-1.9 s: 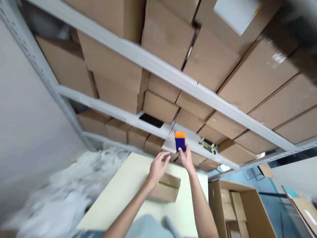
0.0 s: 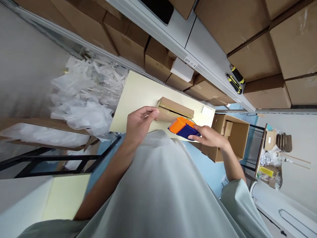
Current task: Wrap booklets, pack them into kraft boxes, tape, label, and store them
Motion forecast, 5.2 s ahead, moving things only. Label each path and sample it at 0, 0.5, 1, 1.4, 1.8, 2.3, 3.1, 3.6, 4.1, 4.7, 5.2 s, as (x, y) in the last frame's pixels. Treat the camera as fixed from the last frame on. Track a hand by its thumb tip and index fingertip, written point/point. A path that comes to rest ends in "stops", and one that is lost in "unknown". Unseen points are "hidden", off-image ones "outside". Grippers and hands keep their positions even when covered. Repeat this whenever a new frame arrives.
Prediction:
orange and blue tape dispenser: (184, 128) (181, 114) (180, 113) (180, 114) (192, 121) (204, 127) (200, 120) (219, 56) (214, 62) stops
small kraft box: (174, 111) (174, 111) (174, 111) (174, 111) (174, 111) (174, 111) (174, 111) (174, 111) (174, 111) (180, 116) (179, 117)
left hand: (156, 109)/(154, 110) (152, 103)/(151, 105) (157, 107)/(154, 105) (164, 107)/(160, 106) (167, 107)/(162, 105) (162, 108)/(160, 106) (191, 115)/(189, 107) (222, 85)/(231, 63) (185, 105)/(181, 92) (172, 111)/(163, 111) (165, 110)/(163, 107)
right hand: (188, 138)/(193, 138) (182, 120)/(186, 120) (180, 119)/(185, 120) (181, 121)/(186, 122) (193, 125)/(195, 129) (205, 130)/(206, 132) (204, 124)/(203, 123) (228, 74)/(226, 68) (212, 90)/(217, 78) (191, 118)/(193, 115) (192, 121)/(191, 119)

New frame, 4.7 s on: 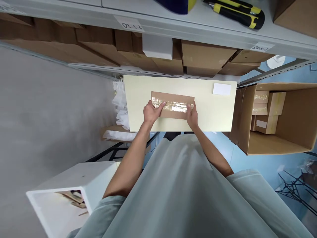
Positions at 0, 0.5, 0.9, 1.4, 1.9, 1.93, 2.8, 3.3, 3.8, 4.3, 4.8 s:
orange and blue tape dispenser: (177, 5) (177, 5) (177, 5) (177, 5) outside outside (180, 126) (184, 126) (188, 131) (184, 134) (194, 131)
small kraft box: (172, 106) (172, 108) (158, 93) (149, 98) stops
left hand: (164, 102)/(157, 104) (153, 104)/(153, 100) (136, 108)/(140, 102) (133, 111)/(128, 98) (108, 87)/(96, 58) (110, 88)/(99, 59) (178, 144)/(178, 142) (166, 147)/(162, 138) (165, 147)/(167, 138) (163, 152)/(165, 151) (165, 163)/(167, 167)
right hand: (189, 105)/(195, 99) (190, 108)/(191, 106) (176, 112)/(178, 110) (180, 110)/(181, 105) outside outside (176, 143)/(177, 134) (181, 142)/(181, 136) (189, 142)/(186, 139) (188, 141)/(186, 138) (194, 141)/(191, 140)

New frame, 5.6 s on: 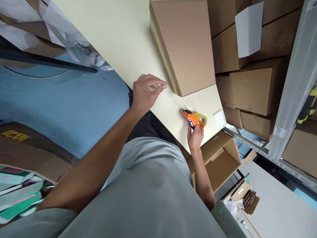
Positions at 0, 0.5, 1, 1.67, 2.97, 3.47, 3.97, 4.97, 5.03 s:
orange and blue tape dispenser: (194, 120) (191, 121) (176, 124) (192, 117) (147, 96) (190, 112) (179, 94) (185, 96) (184, 93)
small kraft box: (182, 46) (182, 46) (192, 52) (186, 65) (179, 69) (175, 66) (171, 64) (182, 69) (182, 68)
left hand: (169, 84)/(166, 85) (170, 86)/(161, 75) (183, 86)/(177, 74) (175, 85)/(167, 74) (180, 66)/(175, 61) unknown
right hand: (189, 124)/(194, 122) (187, 124)/(190, 124) (176, 129)/(175, 130) (197, 127)/(195, 125) (158, 110)/(151, 104) (199, 121)/(197, 114) (192, 106)/(188, 100) (193, 110)/(192, 103) (191, 107)/(191, 100)

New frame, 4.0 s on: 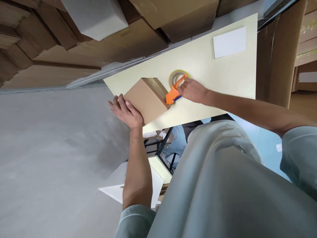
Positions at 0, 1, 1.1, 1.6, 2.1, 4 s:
orange and blue tape dispenser: (176, 89) (181, 81) (178, 81) (172, 74) (129, 43) hidden
small kraft box: (147, 100) (142, 107) (141, 107) (135, 113) (128, 152) (194, 109)
left hand: (126, 99)/(121, 93) (173, 107)/(164, 102) (172, 107)/(165, 102) (168, 106)/(166, 100) unknown
right hand: (183, 90)/(178, 88) (189, 88)/(185, 83) (185, 89)/(181, 84) (166, 85)/(172, 81) (124, 70)/(110, 26) unknown

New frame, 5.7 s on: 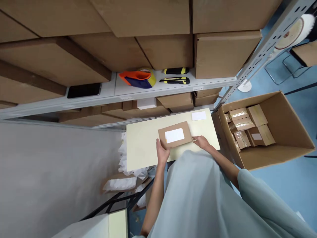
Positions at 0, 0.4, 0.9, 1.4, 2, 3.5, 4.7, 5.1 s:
white shipping label: (199, 116) (199, 116) (197, 115) (198, 115) (199, 113) (188, 115) (184, 116) (167, 137)
right hand: (195, 141)/(192, 137) (206, 118)/(206, 117) (205, 118)/(204, 117) (205, 116)/(205, 116) (204, 115)/(204, 116) (195, 119)/(191, 113) stops

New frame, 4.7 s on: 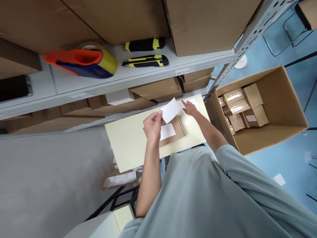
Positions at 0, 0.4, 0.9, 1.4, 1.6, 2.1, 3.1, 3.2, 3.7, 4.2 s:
white shipping label: (170, 110) (147, 150) (141, 181) (131, 188) (140, 184) (146, 189) (146, 192) stops
left hand: (160, 110)/(163, 114) (116, 169)/(128, 162) (114, 191)/(127, 182) (149, 193)/(143, 196) (153, 193)/(144, 193) (157, 199)/(149, 202) (156, 207)/(152, 200) (156, 208)/(153, 200) (154, 210)/(152, 201) (155, 209)/(155, 198)
right hand: (184, 108)/(182, 100) (182, 109)/(182, 104) (154, 192)/(165, 174) (143, 199)/(157, 180) (147, 202)/(154, 185) (156, 209)/(157, 190) (151, 222)/(160, 195) (151, 224)/(161, 196) (149, 230)/(160, 200) (146, 226)/(159, 198)

